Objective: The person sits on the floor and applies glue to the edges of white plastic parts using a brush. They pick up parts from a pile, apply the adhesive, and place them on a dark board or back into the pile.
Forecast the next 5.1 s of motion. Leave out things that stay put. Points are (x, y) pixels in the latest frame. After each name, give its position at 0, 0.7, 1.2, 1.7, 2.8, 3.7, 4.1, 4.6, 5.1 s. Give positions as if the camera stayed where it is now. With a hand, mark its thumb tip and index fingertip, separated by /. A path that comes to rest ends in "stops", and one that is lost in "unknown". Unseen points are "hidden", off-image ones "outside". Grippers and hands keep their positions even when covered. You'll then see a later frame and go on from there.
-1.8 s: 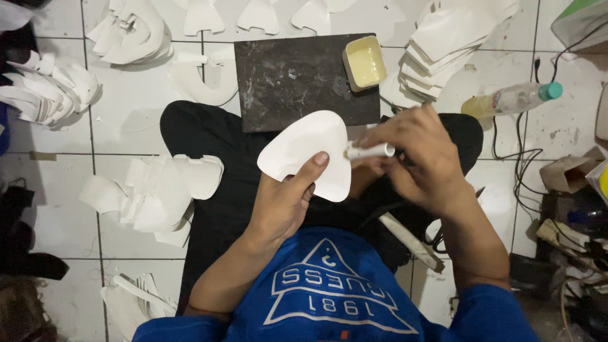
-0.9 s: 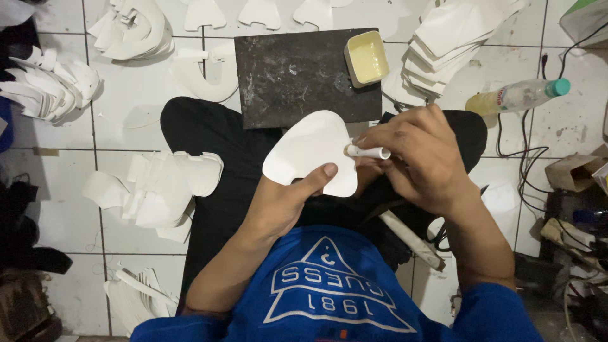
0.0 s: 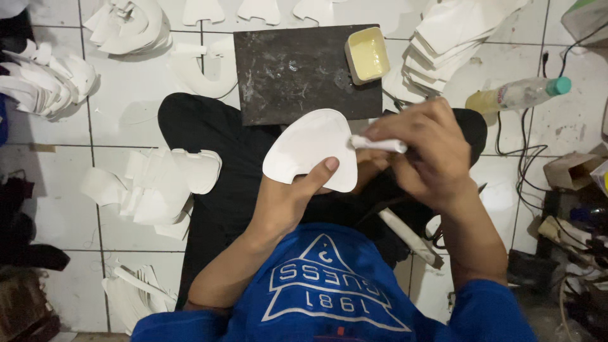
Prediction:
white triangular plastic piece: (311, 148) (298, 135) (296, 127) (301, 132) (311, 138) (309, 138) (306, 123) outside (382, 1)
white glue brush: (378, 144) (375, 145) (369, 166) (369, 160) (350, 167) (369, 160) (397, 162) (464, 88) (453, 88)
left hand: (334, 160)/(329, 131) (320, 147)/(311, 117) (317, 143)/(305, 116) (321, 146)/(315, 130) (321, 145)/(330, 149) (321, 155)/(313, 123) (319, 143)/(307, 114) outside (372, 6)/(373, 10)
right hand: (392, 134)/(372, 135) (371, 145)/(384, 139) (359, 169)/(370, 159) (356, 165)/(366, 153) (341, 171)/(345, 158) (381, 146)/(360, 153) (395, 162)/(389, 159) (468, 87)/(470, 88) (454, 88)/(454, 87)

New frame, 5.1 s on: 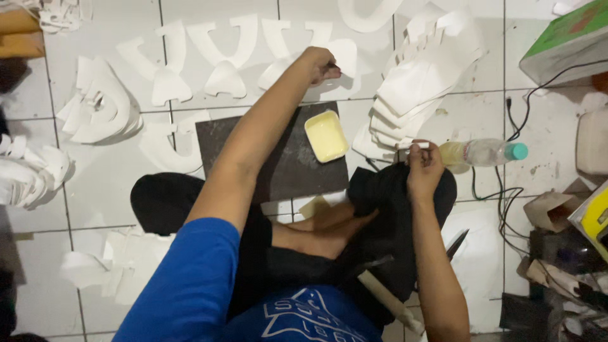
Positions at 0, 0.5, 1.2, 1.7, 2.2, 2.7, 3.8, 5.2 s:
white glue brush: (414, 145) (412, 142) (415, 146) (376, 150) (369, 161) (373, 158) (368, 134) hidden
stack of white triangular pieces: (174, 257) (174, 257) (174, 257) (174, 257) (172, 247) (174, 248) (197, 140) (177, 144)
left hand: (333, 62)/(335, 64) (351, 53)/(339, 61) (157, 163)/(166, 189) (148, 258)/(122, 262) (177, 244)/(154, 248) (171, 248)/(159, 247) (182, 144)/(169, 138) (162, 154)/(149, 145)
right hand: (415, 146)/(415, 144) (411, 142)/(410, 142) (419, 144)/(421, 143) (379, 148)/(389, 142) (372, 163)/(375, 156) (375, 157)/(380, 148) (365, 135)/(372, 131) (345, 119)/(355, 113)

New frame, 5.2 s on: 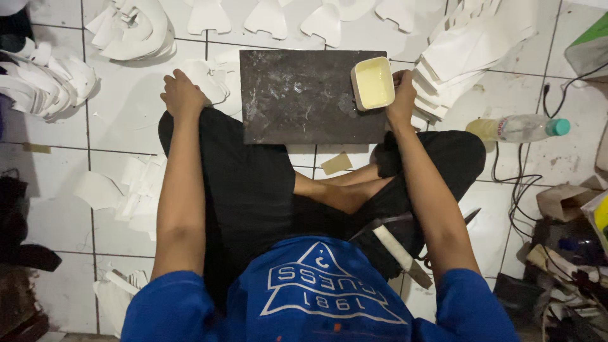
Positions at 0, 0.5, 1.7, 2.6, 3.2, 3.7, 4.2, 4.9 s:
yellow glue tub: (373, 84) (373, 82) (409, 49) (396, 52) stops
white triangular plastic piece: (208, 18) (208, 18) (208, 18) (211, 19) (215, 6) (296, 109) (327, 114) (314, 107)
left hand: (192, 90)/(179, 77) (172, 102)/(161, 91) (382, 78)/(391, 18) (213, 33)/(174, 15) (197, 20)/(191, 14) (292, 100)/(304, 51) (239, 5)/outside unknown
right hand: (383, 83)/(394, 78) (383, 85)/(388, 85) (426, 90)/(436, 94) (407, 80)/(410, 75) (420, 118)/(428, 113) (323, 125)/(337, 74) (337, 119)/(344, 101) (336, 106)/(356, 82)

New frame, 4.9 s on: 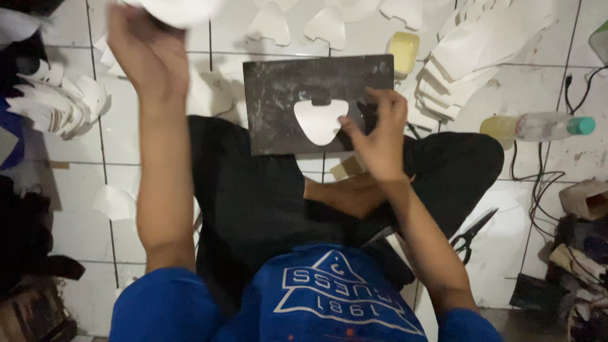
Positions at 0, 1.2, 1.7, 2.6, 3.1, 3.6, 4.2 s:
white U-shaped plastic piece: hidden (327, 151) (325, 150) (324, 149) (323, 148) (324, 149) (322, 166)
right hand: (342, 120)/(362, 94) (341, 147)/(349, 131) (337, 142)/(345, 131) (339, 141)/(350, 137) (341, 143)/(357, 145) (340, 142)/(347, 135) (339, 159)/(343, 150)

